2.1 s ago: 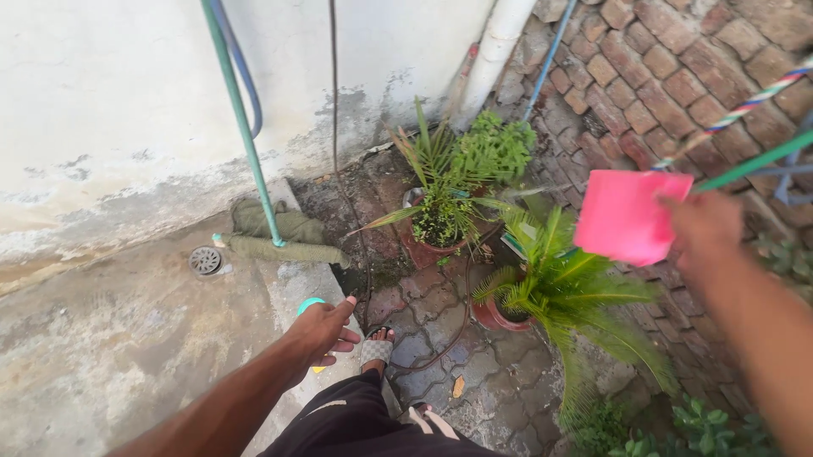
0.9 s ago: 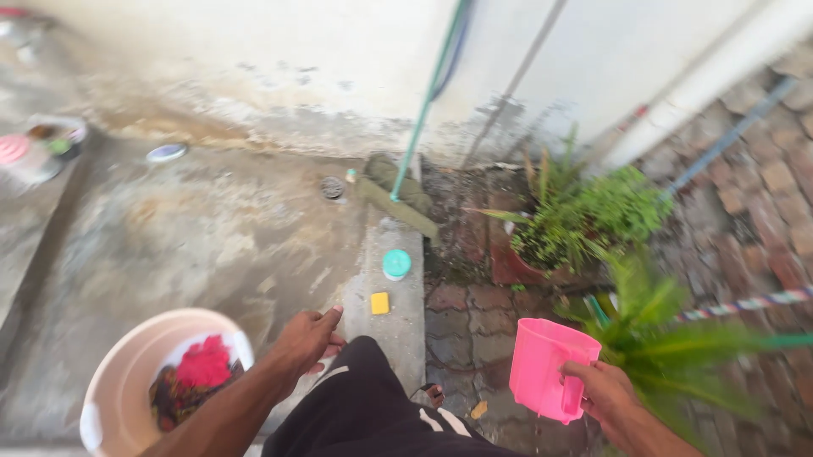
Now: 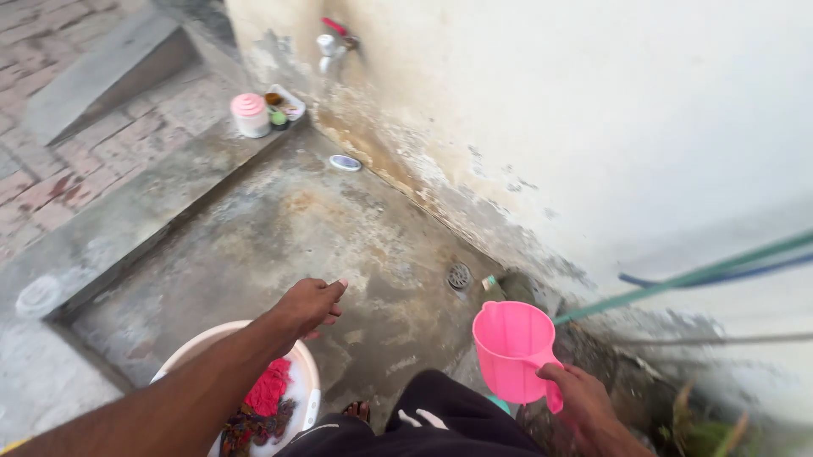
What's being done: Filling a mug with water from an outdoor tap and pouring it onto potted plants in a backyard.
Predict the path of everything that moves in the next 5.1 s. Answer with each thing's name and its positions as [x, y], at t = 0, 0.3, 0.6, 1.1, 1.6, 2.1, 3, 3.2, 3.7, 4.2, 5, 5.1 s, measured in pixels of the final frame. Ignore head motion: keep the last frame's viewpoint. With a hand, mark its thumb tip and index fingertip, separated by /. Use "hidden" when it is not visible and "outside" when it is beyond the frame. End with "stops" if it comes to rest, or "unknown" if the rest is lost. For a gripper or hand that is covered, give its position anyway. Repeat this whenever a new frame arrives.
pink plastic mug: [514, 352] [447, 236] [406, 182] [327, 80] [281, 27] [287, 48] [312, 82] [318, 92] [326, 79] [326, 71] [325, 68] [328, 64]
left hand: [343, 283]/[338, 303] [299, 276]/[303, 296] [285, 242]/[290, 260] [296, 105]/[298, 129] [282, 37]/[302, 66] [284, 60]/[291, 69] [311, 88]/[297, 101] [315, 100]/[304, 112] [316, 94]/[313, 101] [321, 84]/[320, 92] [320, 67]/[321, 78] [315, 59]/[315, 73]
right hand: [544, 373]/[545, 373] [471, 236]/[471, 239] [420, 173]/[423, 183] [340, 76]/[344, 86] [281, 23]/[282, 36] [325, 23]/[328, 34] [333, 24]/[338, 23] [336, 31]/[340, 27] [338, 32]/[324, 30] [331, 74]/[339, 86] [336, 80]/[335, 91] [341, 81]/[340, 92]

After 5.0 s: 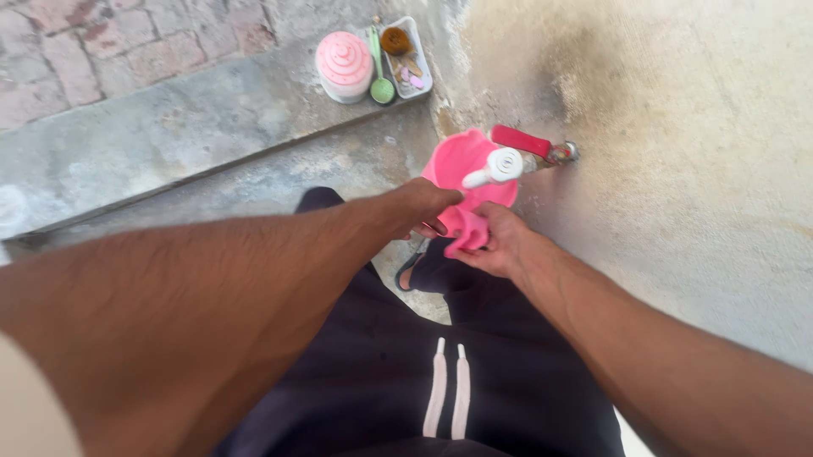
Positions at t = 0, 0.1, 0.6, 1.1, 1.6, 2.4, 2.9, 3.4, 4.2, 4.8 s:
pink plastic mug: [470, 182] [478, 185] [488, 204] [501, 199] [507, 210] [502, 212] [488, 196] [488, 194] [506, 182] [496, 182]
left hand: [457, 197]/[446, 213] [451, 201]/[435, 218] [307, 239]/[297, 266] [308, 242]/[297, 274] [335, 247]/[322, 275] outside/[262, 30] outside/[295, 6] outside/[375, 9] outside outside
right hand: [475, 206]/[462, 215] [483, 211]/[469, 217] [503, 222]/[491, 226] [504, 205]/[497, 212] [512, 239]/[511, 214] [505, 236]/[505, 240] [482, 223]/[484, 231] [472, 224]/[479, 229] [479, 201]/[475, 203] [492, 192]/[471, 205]

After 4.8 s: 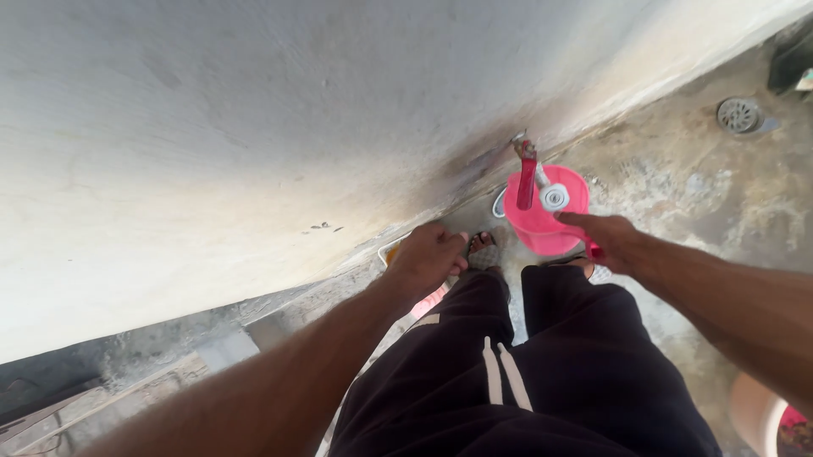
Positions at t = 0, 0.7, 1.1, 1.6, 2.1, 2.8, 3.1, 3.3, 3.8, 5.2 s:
pink plastic mug: [547, 211] [555, 204] [556, 204] [561, 208] [568, 203] [575, 203] [573, 204] [574, 204] [577, 219] outside
red tap lever: [526, 184] [526, 184] [528, 177] [528, 179] [531, 173] [531, 169] [533, 165] [533, 164] [526, 150] hidden
left hand: [465, 235]/[459, 252] [506, 222]/[494, 199] [527, 203]/[513, 191] [524, 204]/[528, 197] [541, 203]/[512, 175] [542, 202]/[514, 170] [544, 201]/[518, 169] [529, 197]/[519, 169] [507, 169]/[517, 149] outside
right hand: [562, 217]/[570, 227] [571, 227]/[575, 233] [569, 227]/[577, 232] [578, 231]/[578, 235] [577, 229]/[584, 233] [588, 229]/[596, 234] [586, 231]/[593, 236] [588, 230]/[595, 235] [593, 243]/[595, 247] outside

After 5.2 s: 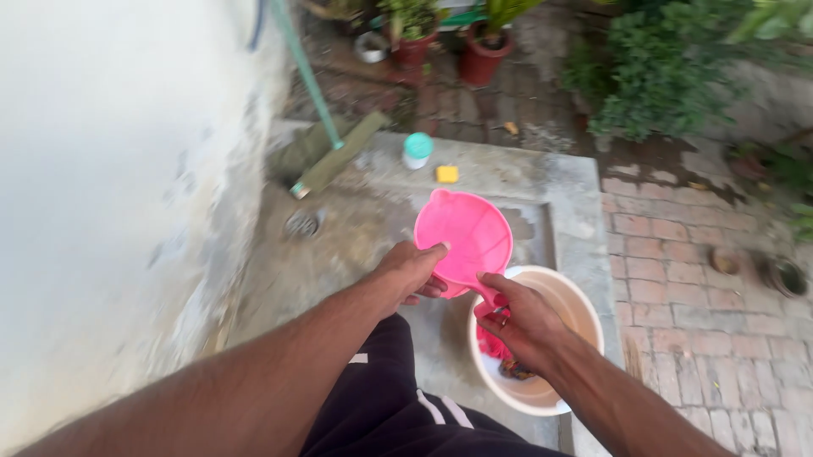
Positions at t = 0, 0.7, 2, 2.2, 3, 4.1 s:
pink plastic mug: [462, 241] [619, 72] outside outside hidden outside
left hand: [445, 244]/[441, 270] [586, 76]/[585, 95] outside outside outside outside
right hand: [485, 276]/[483, 284] [629, 99]/[614, 107] outside outside unknown

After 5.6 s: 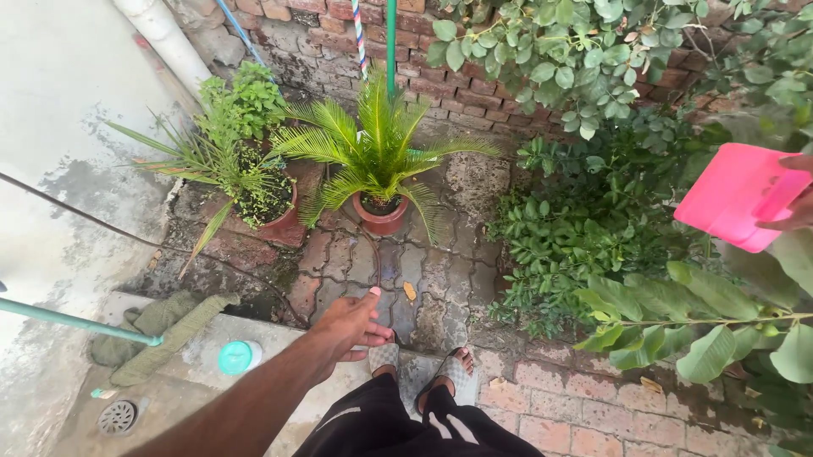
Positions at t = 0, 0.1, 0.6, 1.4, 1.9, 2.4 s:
pink plastic mug: [741, 196] [744, 193] [590, 302] [638, 228] [576, 347] hidden
left hand: [373, 288]/[376, 317] [373, 290]/[376, 319] [381, 292]/[382, 321] [351, 303]/[355, 332] [353, 307]/[360, 335] [335, 313]/[343, 341]
right hand: [797, 163]/[779, 178] [799, 167]/[778, 180] [611, 306]/[609, 299] [677, 196]/[674, 201] [627, 320]/[623, 322] unknown

